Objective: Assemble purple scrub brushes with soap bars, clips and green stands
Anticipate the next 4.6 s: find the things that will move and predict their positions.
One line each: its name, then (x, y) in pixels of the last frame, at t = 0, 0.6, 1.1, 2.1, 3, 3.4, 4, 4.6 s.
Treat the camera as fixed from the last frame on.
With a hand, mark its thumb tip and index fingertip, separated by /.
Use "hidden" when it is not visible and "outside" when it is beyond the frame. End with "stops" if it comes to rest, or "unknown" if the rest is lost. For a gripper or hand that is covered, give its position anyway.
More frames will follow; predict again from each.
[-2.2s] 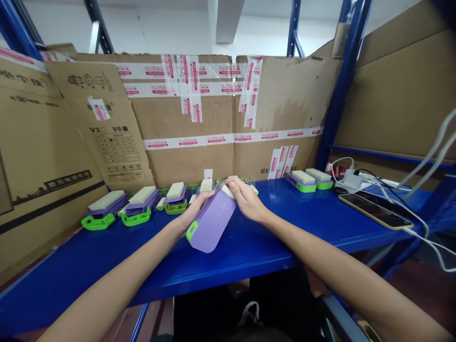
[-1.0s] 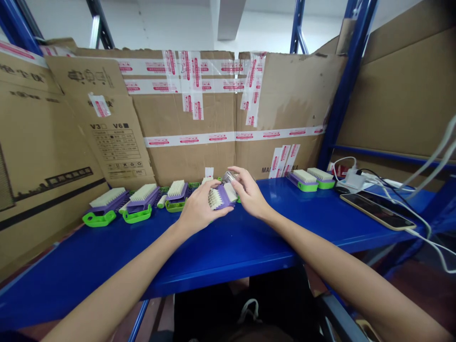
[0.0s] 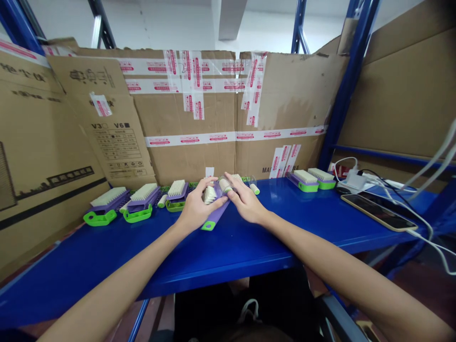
purple scrub brush with green end: (214, 208) (216, 217) (215, 219) (216, 220) (213, 221) (213, 218) stops
left hand: (226, 197)/(218, 179) (220, 186)/(226, 194) (222, 187)/(227, 197) (222, 186)/(227, 198) (221, 186)/(227, 199) (221, 186)/(225, 191) (218, 185)/(224, 186) (217, 185)/(222, 184)
right hand: (227, 192)/(222, 173) (232, 183)/(223, 187) (232, 182)/(223, 188) (232, 180)/(227, 192) (228, 187)/(226, 194) (226, 192)/(220, 189) (224, 193)/(218, 186) (223, 196)/(217, 184)

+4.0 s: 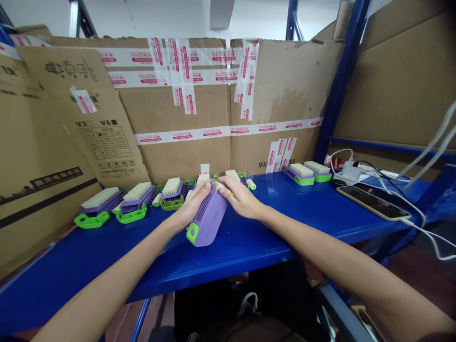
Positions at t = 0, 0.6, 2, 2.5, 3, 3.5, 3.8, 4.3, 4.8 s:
purple scrub brush with green end: (208, 215) (207, 215) (206, 189) (212, 185) (219, 184) (222, 188) (231, 179) (273, 162) (281, 173)
clear plastic cap: (218, 184) (217, 184) (189, 170) (192, 173) (200, 174) (204, 180) (216, 170) (263, 158) hidden
left hand: (212, 182)/(219, 182) (212, 182)/(218, 180) (187, 167)/(191, 173) (201, 172)/(198, 176) (207, 176)/(205, 178) (215, 183)/(211, 182) (204, 177)/(212, 179) (216, 192)/(214, 185) (213, 190)/(212, 186)
right hand: (219, 190)/(213, 183) (218, 193)/(212, 180) (219, 207)/(204, 183) (233, 194)/(224, 173) (231, 197)/(228, 172) (228, 202)/(225, 177) (235, 192)/(235, 167) (270, 171)/(279, 159) (280, 177)/(290, 171)

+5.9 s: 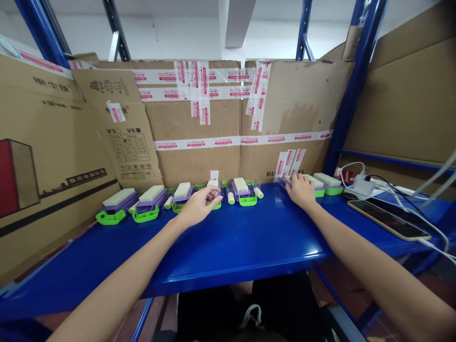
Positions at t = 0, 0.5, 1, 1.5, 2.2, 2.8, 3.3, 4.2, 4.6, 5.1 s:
green end stand: (248, 201) (248, 201) (248, 201) (248, 201) (247, 201) (227, 222) (224, 224) (222, 217) (220, 215) (219, 214)
white soap bar: (259, 192) (259, 192) (259, 192) (259, 192) (259, 192) (259, 192) (258, 192) (257, 191) (241, 193) (232, 211)
left hand: (220, 197)/(220, 193) (219, 196)/(218, 193) (211, 190)/(212, 190) (213, 192)/(214, 194) (217, 194)/(217, 197) (218, 196)/(218, 199) (221, 198)/(221, 201) (230, 221)/(226, 215) (227, 218)/(224, 214) (224, 219)/(223, 213)
right hand: (288, 183)/(292, 179) (278, 183)/(282, 176) (252, 177)/(251, 172) (257, 180)/(255, 179) (245, 199)/(250, 198) (226, 220)/(232, 220) (242, 186)/(244, 192) (258, 193)/(262, 187) (244, 186)/(245, 189) (238, 212)/(236, 209)

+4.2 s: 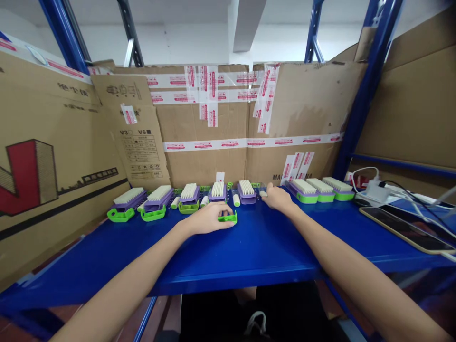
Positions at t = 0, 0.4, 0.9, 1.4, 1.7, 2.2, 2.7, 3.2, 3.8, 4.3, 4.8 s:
green end stand: (227, 219) (225, 216) (224, 216) (224, 217) (225, 217) (223, 217) (222, 216) (222, 216) (217, 220) stops
white soap bar: (263, 194) (247, 195) (237, 214) stops
clear plastic cap: hidden hidden (261, 191) (261, 191) (262, 190) (264, 191) (245, 205) (246, 209) stops
metal spring with green plate: hidden hidden hidden hidden hidden hidden hidden (259, 188) (261, 189) (269, 190) (249, 213)
left hand: (235, 224)/(231, 217) (233, 221)/(229, 216) (230, 222)/(228, 215) (233, 221)/(229, 216) (234, 221)/(232, 213) (232, 221)/(230, 217) (231, 221)/(229, 217) (233, 221)/(230, 216) (231, 206)/(229, 205) (228, 202)/(226, 203) (219, 191)/(219, 194)
right hand: (264, 196)/(268, 190) (250, 188)/(251, 192) (244, 214)/(241, 211) (240, 205)/(242, 207) (262, 188)/(260, 186) (267, 190)/(269, 189) (251, 209)/(249, 205) (254, 190)/(255, 193) (264, 195)/(267, 196) (273, 193)/(275, 188) (255, 203)/(251, 200)

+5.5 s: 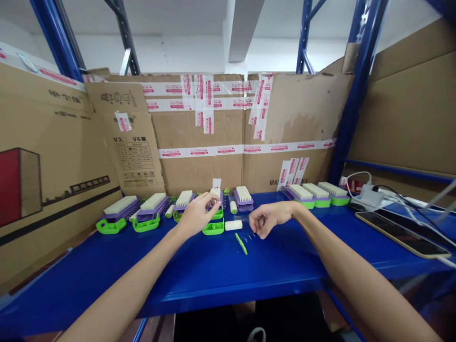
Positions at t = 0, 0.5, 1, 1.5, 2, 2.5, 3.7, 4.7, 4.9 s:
purple scrub brush body: (243, 199) (243, 199) (243, 198) (252, 198) (263, 199) (262, 200) (228, 197) (226, 201) (226, 201)
left hand: (219, 202)/(219, 203) (219, 202)/(219, 204) (219, 203)/(220, 204) (219, 203)/(220, 205) (219, 203)/(219, 204) (219, 203)/(219, 205) (226, 208)/(215, 184) (224, 207)/(224, 191) (224, 207)/(224, 191)
right hand: (262, 242)/(257, 233) (250, 213)/(256, 214) (246, 199)/(243, 196) (253, 196)/(258, 195) (257, 195)/(267, 186) (260, 202)/(266, 193) (235, 206)/(234, 182) (233, 210)/(227, 186) (233, 211)/(228, 185)

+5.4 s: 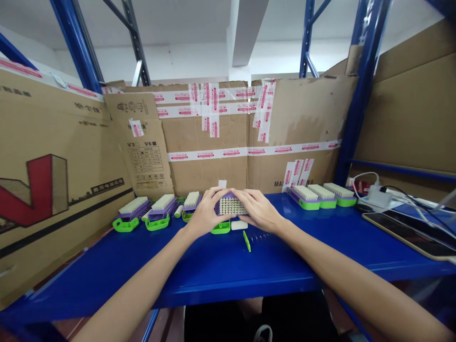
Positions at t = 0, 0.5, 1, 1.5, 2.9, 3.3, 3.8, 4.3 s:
purple scrub brush body: (231, 204) (231, 201) (231, 195) (232, 195) (234, 197) (233, 198) stops
left hand: (233, 214)/(231, 190) (233, 209)/(226, 191) (227, 202)/(220, 188) (227, 202)/(225, 185) (222, 197)/(227, 188) (224, 200)/(228, 188) (226, 202)/(226, 188) (235, 209)/(226, 188)
right hand: (236, 214)/(232, 188) (237, 212)/(240, 182) (237, 206)/(244, 177) (238, 207)/(242, 182) (237, 209)/(242, 185) (237, 211)/(244, 182) (237, 212)/(243, 186) (240, 209)/(242, 186)

